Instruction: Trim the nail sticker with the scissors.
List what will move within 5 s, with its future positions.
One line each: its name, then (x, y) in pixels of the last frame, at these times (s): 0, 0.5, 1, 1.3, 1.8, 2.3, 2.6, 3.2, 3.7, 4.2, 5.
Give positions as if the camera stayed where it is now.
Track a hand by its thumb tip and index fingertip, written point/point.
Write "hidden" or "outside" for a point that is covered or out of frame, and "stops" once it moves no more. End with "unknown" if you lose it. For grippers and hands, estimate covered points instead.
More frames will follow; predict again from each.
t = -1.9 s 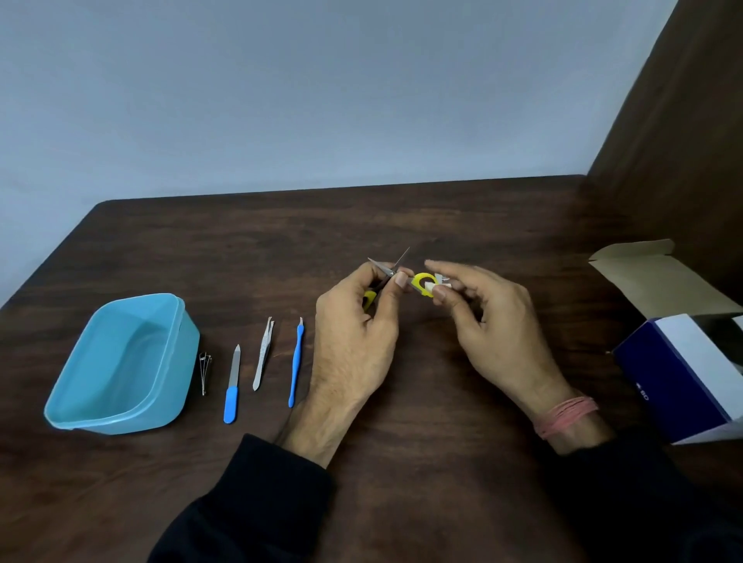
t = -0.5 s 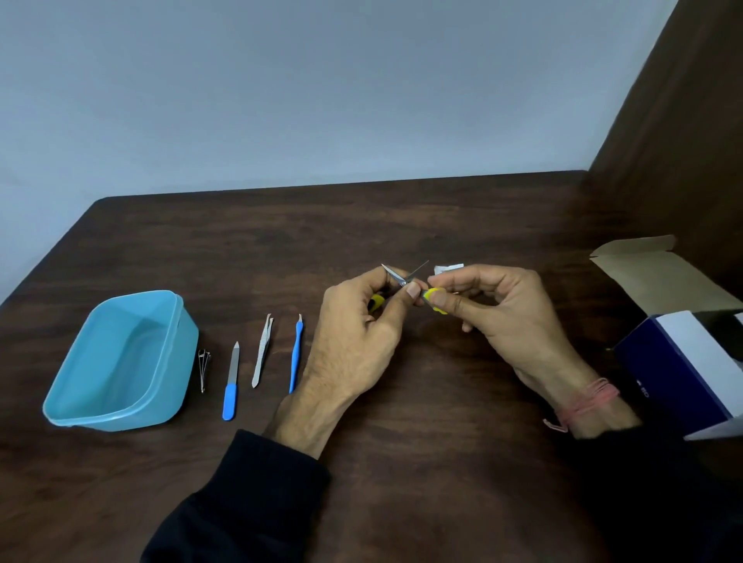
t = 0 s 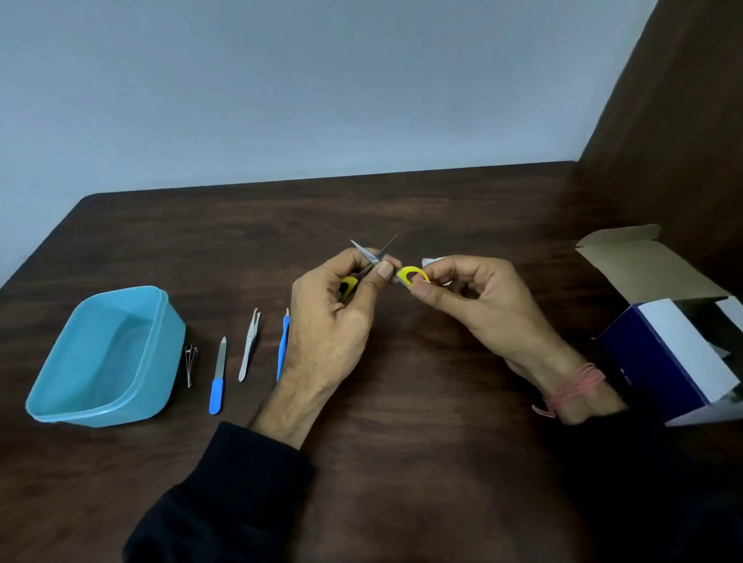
small yellow-handled scissors: (378, 262) (376, 261) (376, 260) (377, 262) (372, 262) (387, 271) (380, 269) (373, 264) (370, 260) (382, 270) (410, 293)
small white wipe pad: hidden hidden hidden (418, 277) (424, 261) (406, 280) (415, 271) (423, 273) (411, 280) stops
left hand: (381, 267)/(391, 270) (379, 266)/(389, 273) (378, 264)/(390, 269) (382, 265)/(394, 269) (378, 261)/(389, 274) (392, 271)/(401, 292) (385, 270)/(398, 286) (378, 266)/(391, 284) (374, 261)/(387, 276) (390, 269)/(398, 291) (404, 296)/(411, 295)
right hand: (416, 286)/(417, 282) (412, 286)/(411, 284) (410, 288)/(411, 287) (414, 285)/(412, 271) (428, 271)/(435, 269) (419, 280)/(419, 275) (428, 272)/(426, 273) (432, 277)/(430, 273) (423, 281)/(420, 278) (420, 286)/(418, 286) (424, 281)/(427, 281)

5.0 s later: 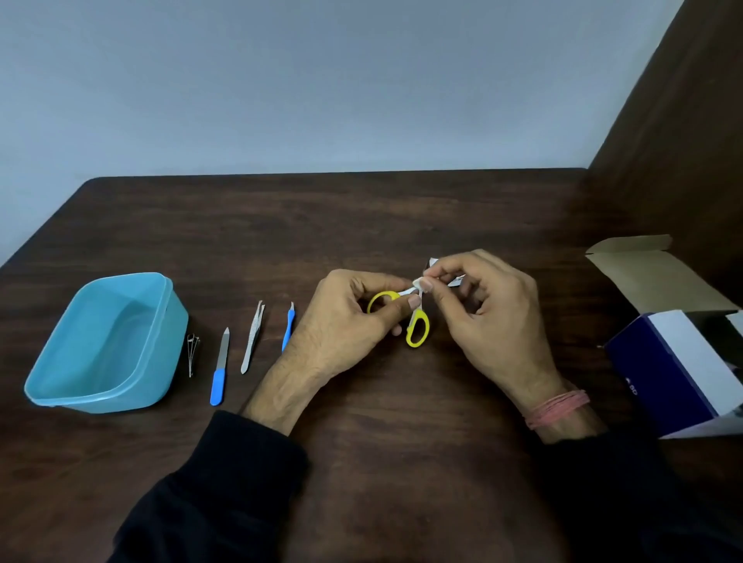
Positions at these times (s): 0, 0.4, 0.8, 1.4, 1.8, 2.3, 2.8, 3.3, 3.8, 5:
small yellow-handled scissors: (418, 293) (421, 293) (424, 297) (423, 303) (425, 307) (427, 310) (426, 303) (418, 299) (409, 293) (407, 290)
small white wipe pad: (419, 283) (424, 281) (421, 282) (418, 286) (419, 281) (419, 289) (420, 290) (415, 292) (407, 302) (410, 340)
left hand: (412, 295)/(418, 294) (415, 300)/(418, 297) (418, 306)/(422, 311) (424, 311)/(420, 307) (425, 315)/(421, 312) (425, 317)/(424, 317) (425, 311)/(423, 313) (421, 304)/(417, 305) (404, 280)/(406, 301) (402, 282)/(402, 300)
right hand: (432, 281)/(435, 281) (432, 281)/(438, 281) (431, 280)/(434, 278) (433, 283)/(429, 281) (436, 282)/(432, 280) (437, 288)/(431, 286) (438, 290)/(432, 289) (431, 299)/(428, 296) (419, 309)/(418, 304) (422, 354)/(423, 349)

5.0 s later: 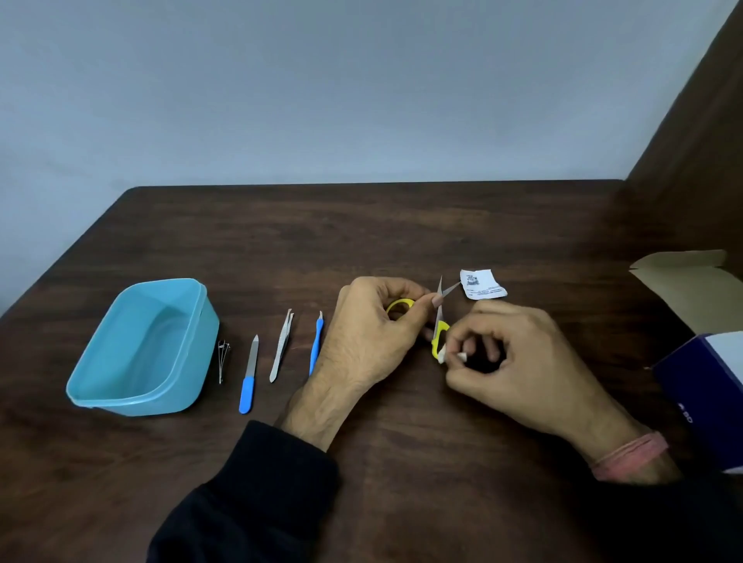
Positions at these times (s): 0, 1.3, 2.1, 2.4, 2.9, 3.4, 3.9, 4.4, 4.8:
small yellow-handled scissors: (439, 302) (426, 278) (444, 294) stops
small white wipe pad: (443, 354) (445, 287) (453, 283) (452, 285) (453, 285) (457, 284) (466, 278) stops
left hand: (434, 293)/(434, 312) (422, 280)/(425, 293) (436, 293)/(443, 312) stops
right hand: (456, 370)/(456, 364) (459, 294)/(458, 285) (463, 291)/(470, 296) (463, 294)/(470, 299) (467, 288)/(475, 296) (463, 292)/(472, 299) (470, 283)/(478, 291) (471, 280)/(478, 291) (476, 280)/(475, 282)

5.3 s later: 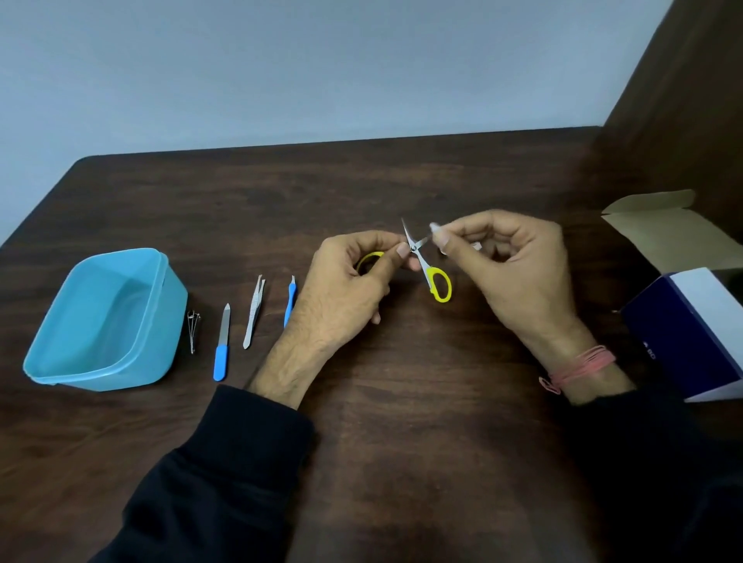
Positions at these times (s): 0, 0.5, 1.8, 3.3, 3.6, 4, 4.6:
small yellow-handled scissors: (414, 248) (424, 244) (429, 242) (430, 244) (433, 247) (431, 241) (429, 224)
small white wipe pad: (435, 231) (417, 250) (416, 251) (420, 247) (422, 245) (423, 246) (415, 252)
left hand: (399, 245)/(412, 260) (396, 271)/(410, 231) (411, 270)/(381, 215) (396, 282)/(415, 259) (395, 255)/(419, 270) (398, 251)/(416, 281) (393, 249)/(399, 281)
right hand: (444, 234)/(446, 238) (435, 251)/(431, 243) (431, 262)/(427, 254) (438, 257)/(436, 252) (435, 255)/(436, 252) (436, 257)/(438, 252) (434, 260)/(431, 257)

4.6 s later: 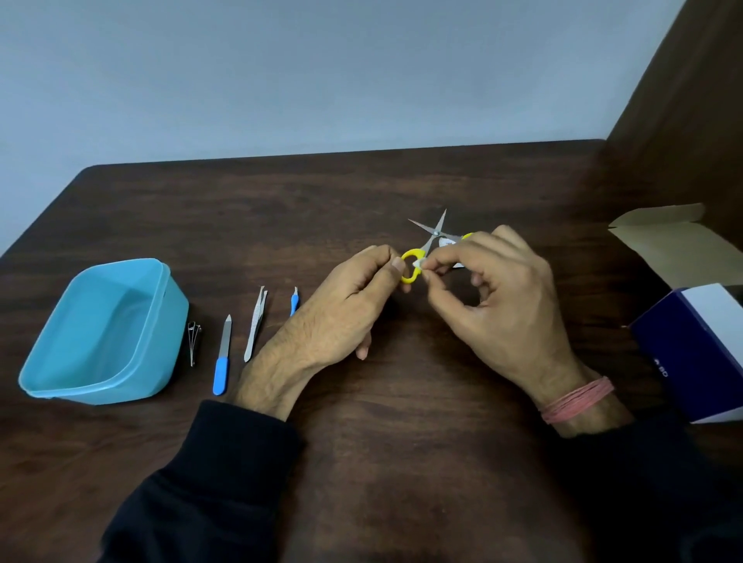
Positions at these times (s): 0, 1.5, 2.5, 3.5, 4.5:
small yellow-handled scissors: (434, 237) (434, 245) (443, 246) (414, 231) (375, 231)
small white wipe pad: (419, 265) (421, 257) (418, 256) (412, 278) (403, 287)
left hand: (397, 262)/(403, 294) (397, 261)/(390, 292) (408, 267)/(412, 290) (403, 242)/(405, 253) (377, 243)/(384, 246)
right hand: (439, 273)/(436, 270) (441, 271)/(436, 262) (439, 264)/(427, 255) (423, 278)/(417, 278) (424, 282)/(417, 281)

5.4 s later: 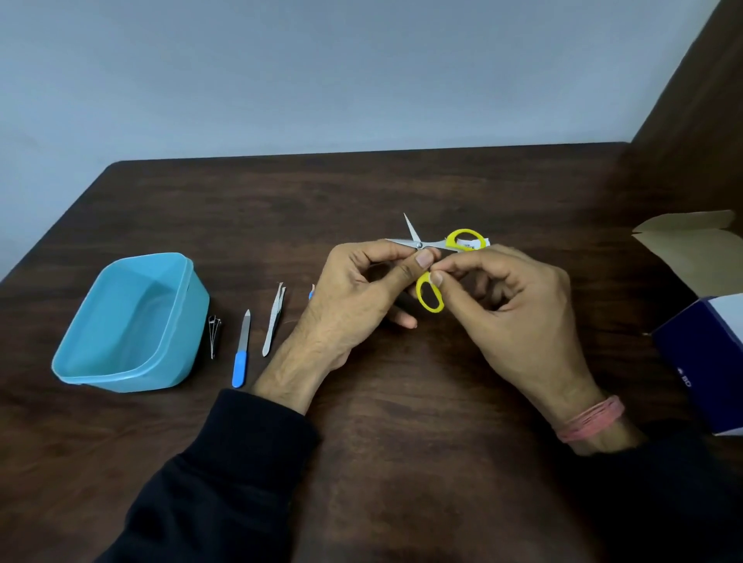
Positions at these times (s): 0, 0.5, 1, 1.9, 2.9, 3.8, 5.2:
small yellow-handled scissors: (423, 246) (412, 237) (419, 251) (406, 249) (429, 273) stops
small white wipe pad: (433, 274) (429, 284) (419, 292) (443, 265) (434, 283) (439, 271) (445, 262)
left hand: (420, 257)/(430, 259) (411, 249)/(421, 252) (418, 256)/(418, 260) (416, 251)/(375, 241) (422, 278)/(433, 282) (422, 264)/(434, 286) (410, 246)/(397, 304)
right hand: (442, 280)/(443, 275) (445, 284)/(441, 278) (432, 291)/(430, 290) (451, 263)/(443, 263) (445, 280)/(445, 274) (454, 269)/(461, 264) (458, 269)/(460, 269)

